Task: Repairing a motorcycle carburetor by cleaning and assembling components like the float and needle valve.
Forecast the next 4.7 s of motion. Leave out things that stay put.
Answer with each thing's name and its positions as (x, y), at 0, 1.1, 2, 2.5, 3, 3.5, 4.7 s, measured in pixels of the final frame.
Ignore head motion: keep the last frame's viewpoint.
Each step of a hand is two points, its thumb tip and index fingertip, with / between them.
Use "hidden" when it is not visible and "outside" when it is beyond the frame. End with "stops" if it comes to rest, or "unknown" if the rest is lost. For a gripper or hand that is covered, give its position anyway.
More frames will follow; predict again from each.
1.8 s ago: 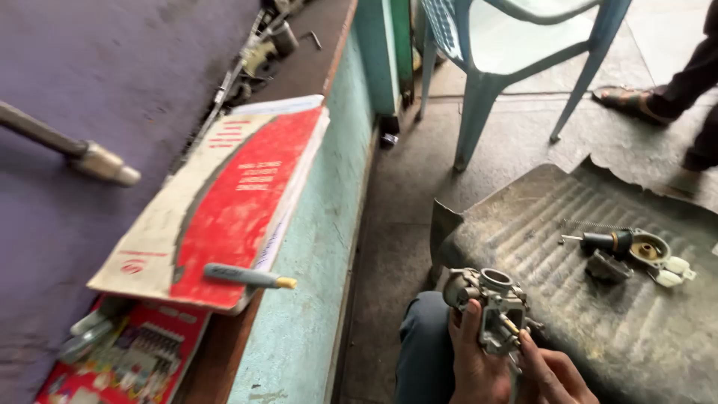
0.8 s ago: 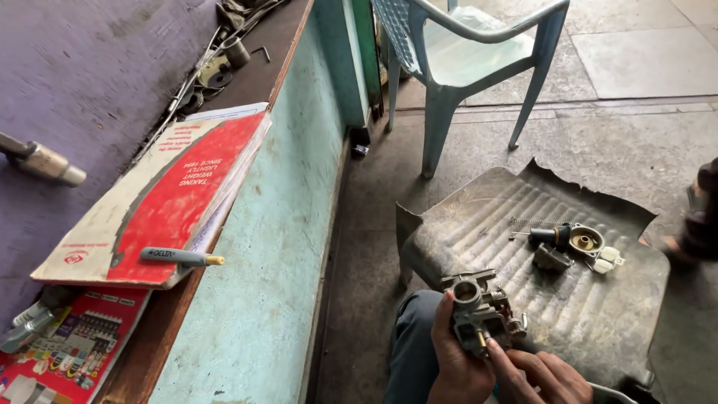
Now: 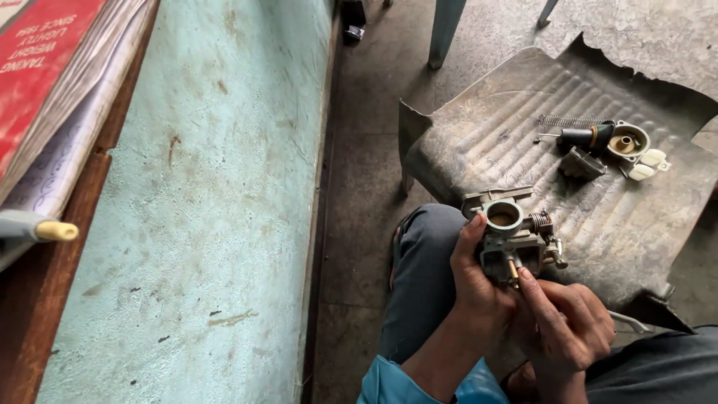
metal carburetor body: (510, 236) (486, 228) (516, 245) (525, 255) (520, 262) (506, 248) (495, 159)
white plastic carburetor float: (647, 165) (647, 165) (647, 165) (647, 165) (699, 180) outside outside
left hand: (475, 217)/(504, 213) (450, 213)/(480, 200) (508, 231)/(508, 215) (522, 243)/(510, 215) (527, 244)/(477, 213) (508, 232)/(500, 217) (519, 126)/(515, 151)
right hand: (526, 283)/(525, 270) (514, 313)/(518, 299) (502, 347)/(507, 343) (671, 222)/(694, 196) (641, 213)/(672, 180) outside/(700, 189) outside

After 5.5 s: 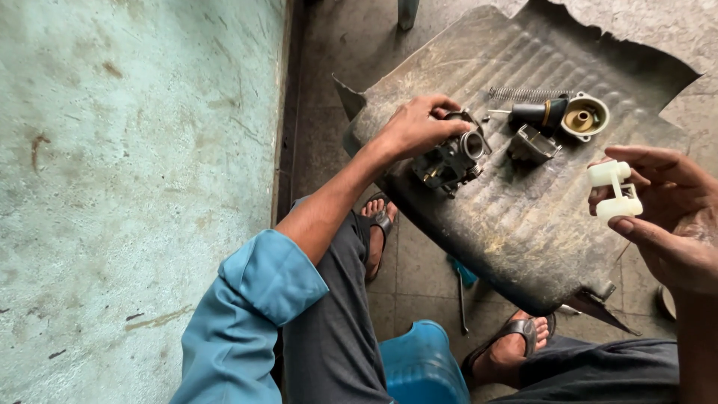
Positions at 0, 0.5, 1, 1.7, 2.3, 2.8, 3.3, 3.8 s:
metal carburetor body: (453, 157) (453, 136) stops
white plastic carburetor float: (614, 191) (520, 163) (522, 137) (545, 120) (535, 107) (549, 136) (613, 149) (573, 126)
small metal needle valve: hidden hidden hidden hidden hidden hidden (601, 223) (576, 164)
left hand: (467, 129)/(454, 110) (513, 216)/(505, 152) (516, 224)/(522, 169) (527, 209)/(532, 164) (521, 200)/(524, 146) (517, 220)/(533, 172) (551, 218)/(566, 171) (527, 178)/(533, 159)
right hand: (607, 217)/(613, 156) (527, 228)/(536, 157) (529, 241)/(545, 172) (545, 146)/(547, 137) (540, 149)/(545, 144) (593, 161)/(599, 159) (605, 231)/(622, 224) (579, 173)/(595, 159)

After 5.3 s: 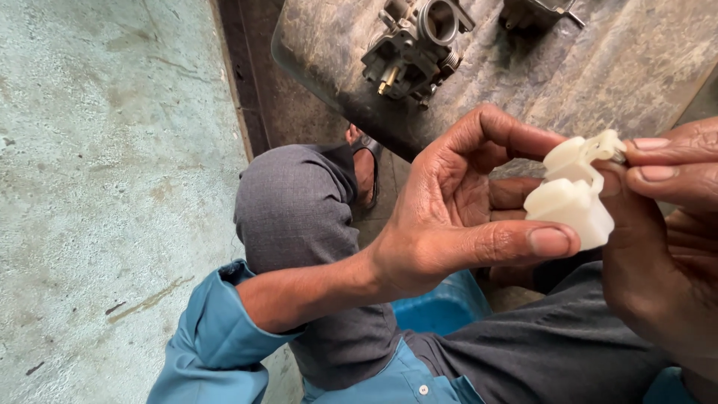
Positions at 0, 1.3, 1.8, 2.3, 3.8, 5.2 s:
white plastic carburetor float: (576, 189) (583, 182) (608, 324) (582, 294) (656, 272) (674, 281)
small metal needle valve: (619, 157) hidden hidden hidden (650, 270) hidden
left hand: (542, 237)/(531, 179) (564, 255)/(540, 173) (577, 367)/(580, 282) (554, 355)/(570, 249) (624, 331)/(632, 232) (631, 333)/(650, 238)

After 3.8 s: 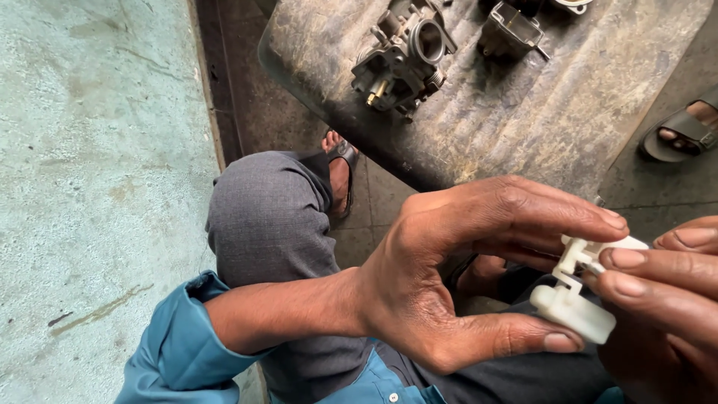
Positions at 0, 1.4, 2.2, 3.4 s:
white plastic carburetor float: (583, 286) (599, 294) (625, 301) (654, 289)
left hand: (559, 345)/(559, 247) (565, 347)/(576, 253) (588, 356)/(602, 268) (624, 357)/(631, 261)
right hand: (591, 300)/(617, 283) (583, 333)/(606, 301) (583, 351)/(601, 313) (611, 329)/(642, 290)

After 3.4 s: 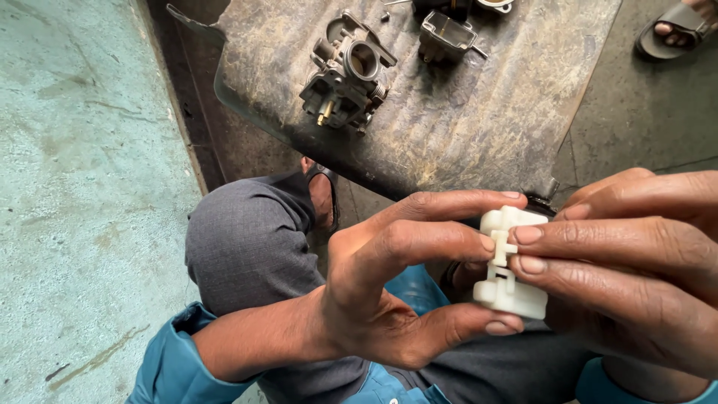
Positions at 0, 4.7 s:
white plastic carburetor float: (510, 264) (502, 362)
left hand: (511, 333)/(475, 246) (510, 339)/(506, 331)

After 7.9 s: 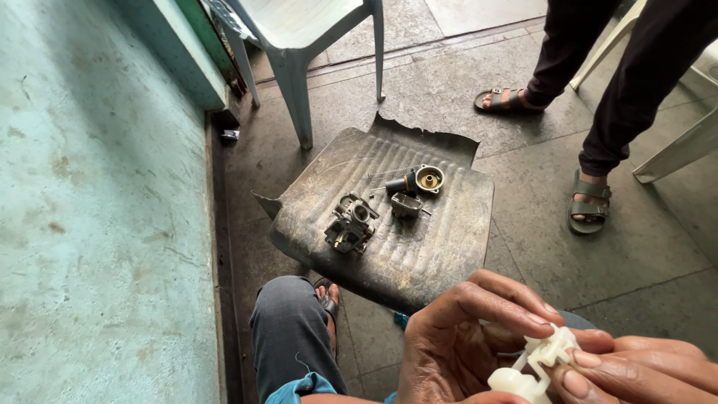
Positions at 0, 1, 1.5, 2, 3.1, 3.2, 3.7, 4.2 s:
white plastic carburetor float: (536, 365) (522, 364) (533, 366) (431, 273) (381, 271) (387, 269) (395, 273) (386, 270)
left hand: (526, 367)/(530, 321) (508, 367)/(519, 317) (515, 369)/(522, 312) (397, 299)/(436, 213) (403, 306)/(351, 257) (407, 305)/(357, 253) (410, 297)/(366, 268) (397, 293)/(363, 270)

